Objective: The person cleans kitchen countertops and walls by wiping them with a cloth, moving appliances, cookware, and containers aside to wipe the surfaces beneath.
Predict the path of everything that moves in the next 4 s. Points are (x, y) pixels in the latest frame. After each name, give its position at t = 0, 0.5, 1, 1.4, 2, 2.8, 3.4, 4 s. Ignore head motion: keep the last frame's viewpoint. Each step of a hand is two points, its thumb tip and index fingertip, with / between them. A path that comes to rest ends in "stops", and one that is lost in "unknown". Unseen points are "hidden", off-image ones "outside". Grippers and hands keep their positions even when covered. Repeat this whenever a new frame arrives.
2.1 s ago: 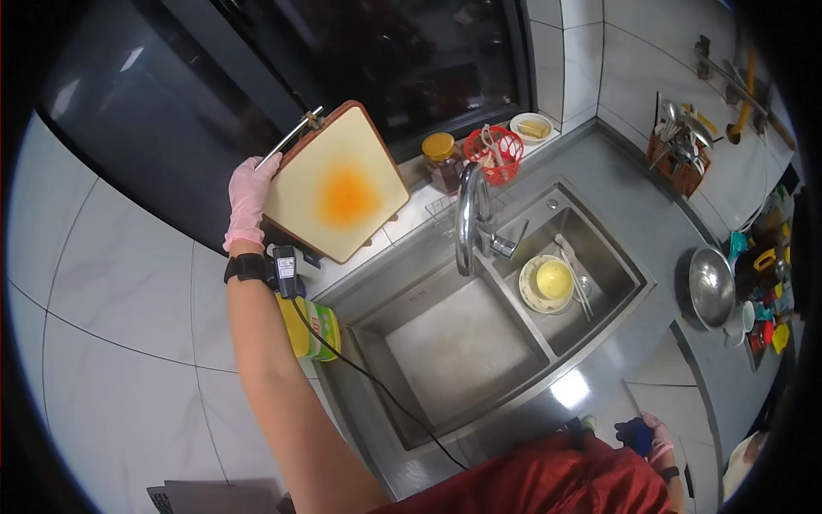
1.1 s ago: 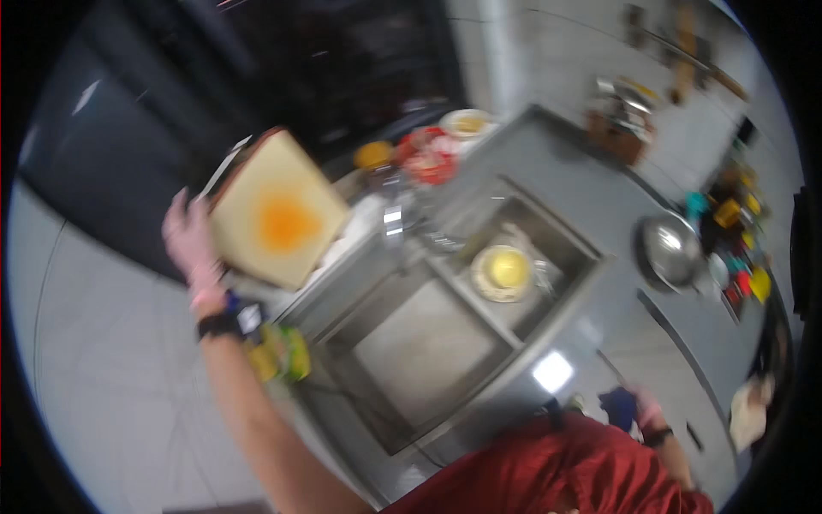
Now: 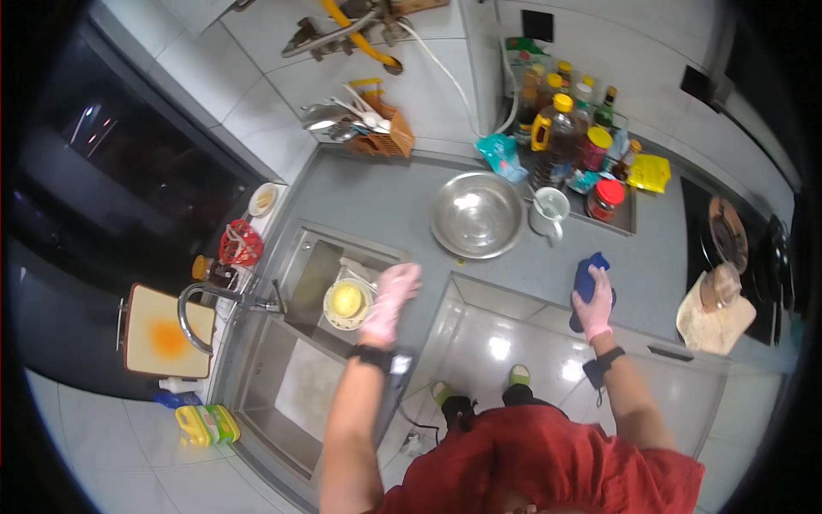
blue cloth: (591, 288) (498, 256) (496, 254) (494, 254) (495, 251) (417, 254) (640, 285) (612, 278)
stainless steel bowl: (478, 215) (410, 205) (213, 227) (219, 221) stops
left hand: (417, 263)/(414, 264) (390, 233)/(390, 237) (216, 241)/(221, 245) (212, 240)/(231, 236) (237, 244)/(248, 242) (359, 389)/(369, 389) (451, 345)/(455, 343) (561, 224)/(568, 234)
right hand: (577, 292)/(593, 266) (493, 272)/(495, 241) (491, 269)/(494, 240) (493, 269)/(494, 239) (490, 271)/(492, 241) (409, 270)/(404, 244) (640, 272)/(657, 258) (596, 286)/(610, 259)

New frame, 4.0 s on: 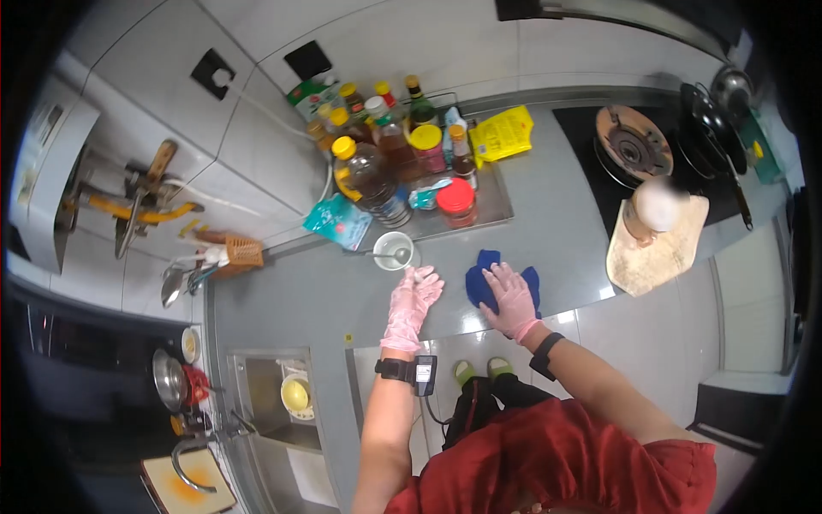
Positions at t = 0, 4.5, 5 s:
white mug with spoon: (396, 253) (299, 277) (299, 277)
yellow packet: (501, 135) (535, 181) (479, 71)
left hand: (412, 264)/(427, 266) (400, 308)/(406, 309) (398, 306)/(406, 310)
right hand: (484, 302)/(487, 267) (537, 209)/(537, 214) (492, 88)/(491, 97)

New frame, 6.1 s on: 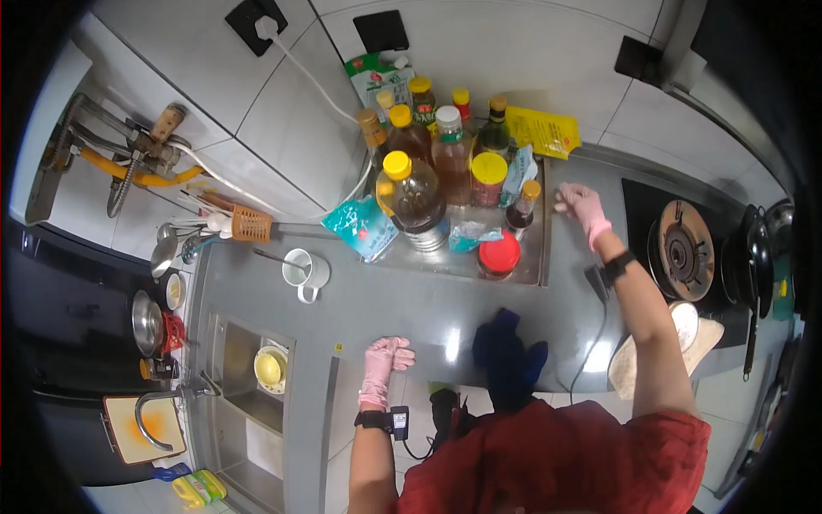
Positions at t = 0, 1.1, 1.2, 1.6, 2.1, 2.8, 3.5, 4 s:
blue cloth: (509, 356) (481, 346) (521, 358) (609, 212) (590, 191) (570, 376) (545, 339) (532, 359)
left hand: (396, 334)/(404, 340) (371, 376)/(379, 376) (384, 369)/(391, 371) (394, 347)/(403, 357) (394, 346)/(400, 358) (399, 350)/(407, 358) stops
right hand: (560, 186)/(556, 188) (465, 356)/(459, 336) (508, 366)/(504, 346) (611, 198)/(614, 181) (584, 204)/(588, 185) (585, 365)/(606, 346) (525, 340)/(548, 309) (661, 346)/(656, 345)

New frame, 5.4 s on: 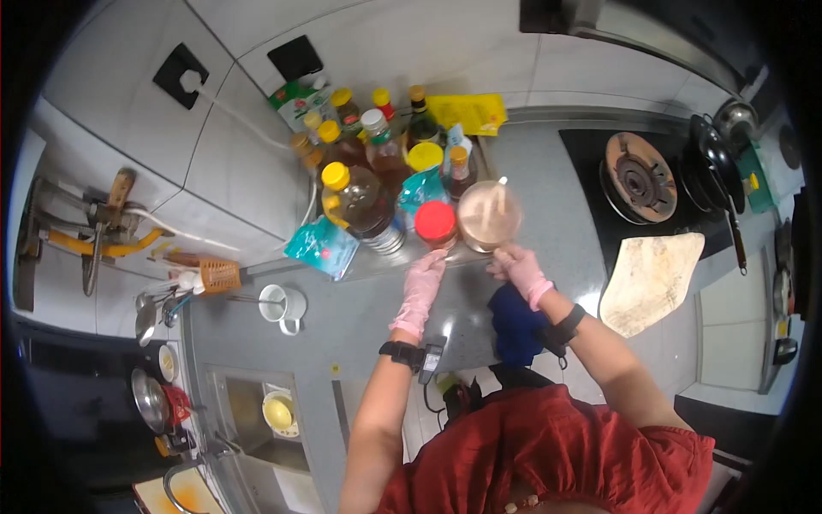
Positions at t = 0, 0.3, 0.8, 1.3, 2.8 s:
blue cloth: (519, 324) (519, 324) (519, 324) (519, 324) (375, 304)
pale worn wooden board: (650, 280) (650, 280) (655, 276) (548, 424) (339, 444)
left hand: (438, 260)/(439, 252) (441, 272)/(445, 265) (462, 335)/(465, 328) (471, 430)/(422, 360) (345, 464)/(341, 458)
right hand: (494, 250)/(488, 251) (515, 264)/(513, 258) (639, 317)/(639, 308) (560, 477)/(571, 450) (382, 321)/(369, 299)

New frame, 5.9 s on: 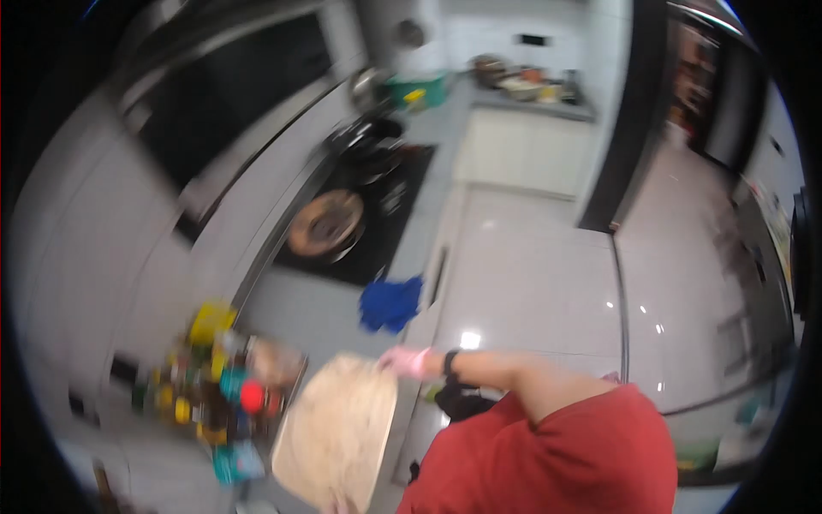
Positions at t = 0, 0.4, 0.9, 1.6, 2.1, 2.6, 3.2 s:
blue cloth: (390, 303) (376, 303) (325, 268) (359, 255) (376, 305) (403, 240) (431, 169)

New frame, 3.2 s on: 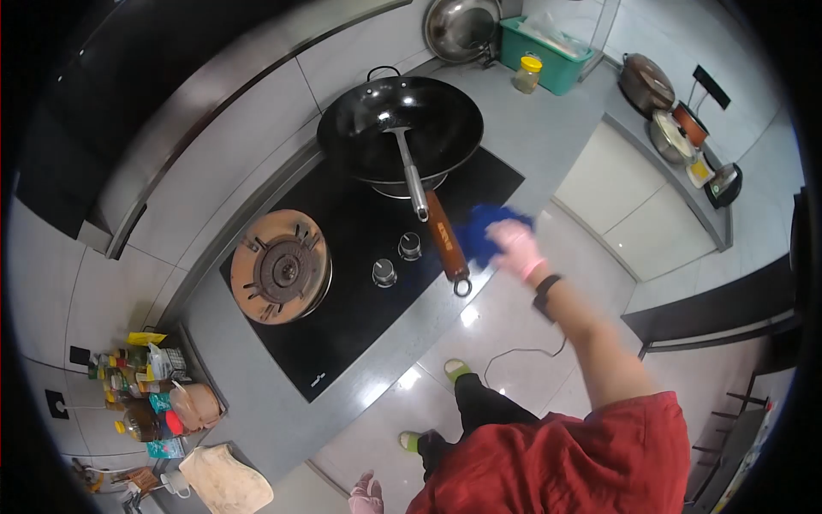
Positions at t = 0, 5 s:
blue cloth: (489, 234) (618, 462)
left hand: (372, 483)/(366, 474) (510, 507)/(506, 497)
right hand: (494, 255)/(489, 235) (615, 463)/(616, 452)

